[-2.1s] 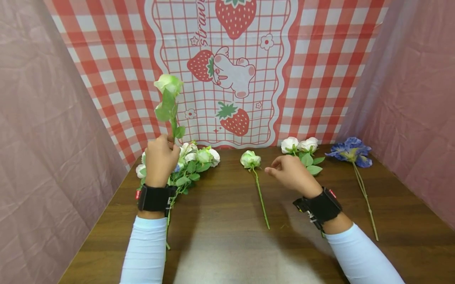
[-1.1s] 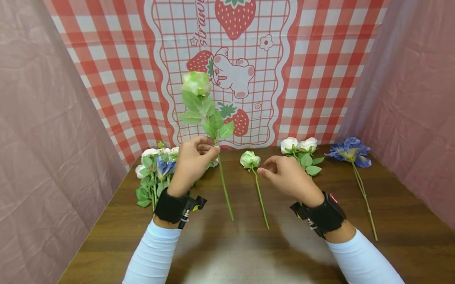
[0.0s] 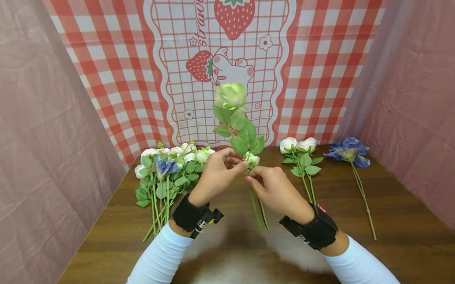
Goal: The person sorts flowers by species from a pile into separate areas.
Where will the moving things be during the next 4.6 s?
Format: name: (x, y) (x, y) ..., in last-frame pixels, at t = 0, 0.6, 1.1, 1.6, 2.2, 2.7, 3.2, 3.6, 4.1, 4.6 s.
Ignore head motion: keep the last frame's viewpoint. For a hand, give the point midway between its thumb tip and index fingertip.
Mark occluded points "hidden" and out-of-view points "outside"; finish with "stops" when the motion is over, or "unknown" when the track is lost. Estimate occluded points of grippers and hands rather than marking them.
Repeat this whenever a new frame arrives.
pale green rose with leafy stem: (246, 148) (244, 146) (247, 145) (246, 144) (244, 144) (245, 145) (246, 146) (250, 145) (252, 146) (256, 148)
left hand: (250, 162) (251, 162) (254, 163) (256, 166) (253, 165) (253, 165) (253, 165) (255, 165) (255, 164) (234, 159)
right hand: (250, 181) (252, 181) (252, 180) (250, 179) (249, 180) (249, 180) (249, 181) (250, 180) (252, 176) (256, 172)

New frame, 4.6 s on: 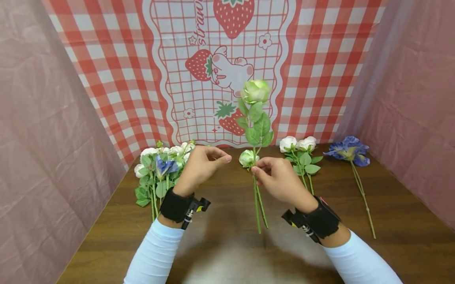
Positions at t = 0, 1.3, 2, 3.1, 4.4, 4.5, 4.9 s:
pale green rose with leafy stem: (255, 147) (254, 166) (253, 172) stops
blue iris with thin stem: (167, 174) (167, 174) (167, 174) (167, 173) (169, 147) (174, 146) (191, 141)
left hand: (234, 158) (169, 164) (163, 176) (165, 187) (174, 156) (178, 153) (197, 146)
right hand: (256, 171) (259, 182) (260, 187) (259, 185) (260, 174) (259, 173) (258, 170)

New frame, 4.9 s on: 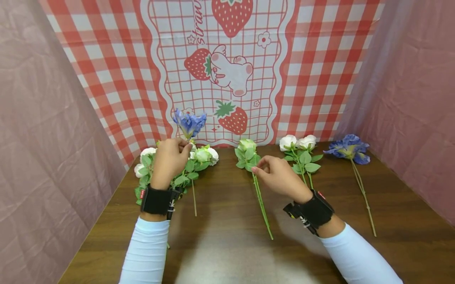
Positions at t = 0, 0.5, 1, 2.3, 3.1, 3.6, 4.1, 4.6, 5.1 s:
blue iris with thin stem: (190, 140) (209, 139) (231, 143) (242, 150) (245, 149) (246, 149) (246, 149) (243, 148) (240, 148)
left hand: (196, 146) (217, 145) (239, 150) (253, 161) stops
right hand: (258, 169) (255, 168) (246, 175) (249, 178) stops

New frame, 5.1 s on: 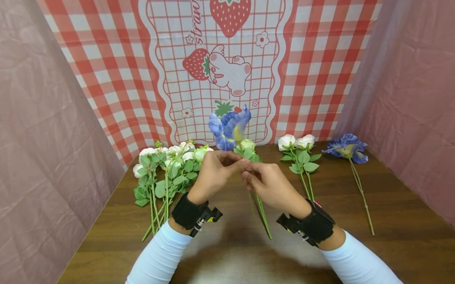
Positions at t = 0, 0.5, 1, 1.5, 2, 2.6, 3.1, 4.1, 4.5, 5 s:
blue iris with thin stem: (238, 148) (233, 141) (271, 115) (311, 107) (337, 127) (349, 146) (340, 156) stops
left hand: (251, 161) (242, 152) (211, 142) (189, 144) (189, 157) (188, 162) (185, 172) (172, 179) (171, 178) (171, 173)
right hand: (247, 176) (249, 173) (280, 147) (318, 134) (337, 147) (347, 167) (345, 175) (346, 171) (347, 167) (348, 162)

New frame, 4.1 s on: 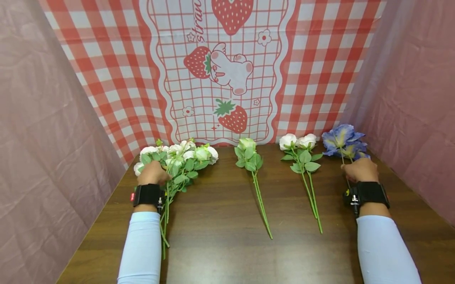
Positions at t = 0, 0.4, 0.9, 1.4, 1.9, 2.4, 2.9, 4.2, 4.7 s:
white double-bloom flower sprig with bud: (178, 155) (178, 155) (172, 158) (169, 161) (166, 149) (174, 140) (184, 131) (232, 137) (255, 141)
left hand: (173, 178) (172, 177) (172, 172) (174, 163) (174, 152) (184, 145) (194, 139) (240, 152) (261, 162)
right hand: (348, 171) (349, 167) (350, 162) (350, 158) (352, 153) (346, 143) (330, 137) (268, 150) (257, 154)

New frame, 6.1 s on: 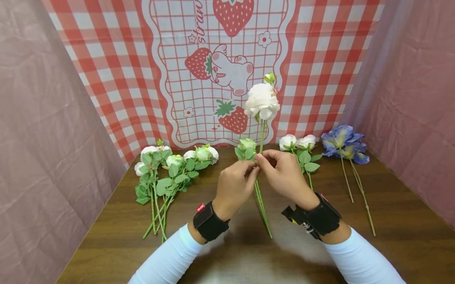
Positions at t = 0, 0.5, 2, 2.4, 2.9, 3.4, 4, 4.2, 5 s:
white double-bloom flower sprig with bud: (262, 142) (256, 141) (257, 140) (277, 129) (293, 120) (309, 120) (317, 129) (314, 136) (308, 159)
left hand: (263, 167) (266, 168) (267, 171) (257, 162) (233, 151) (190, 147) (168, 165) (164, 169) (160, 173)
right hand: (260, 157) (262, 156) (262, 154) (279, 143) (294, 134) (309, 130) (318, 135) (317, 142) (313, 164)

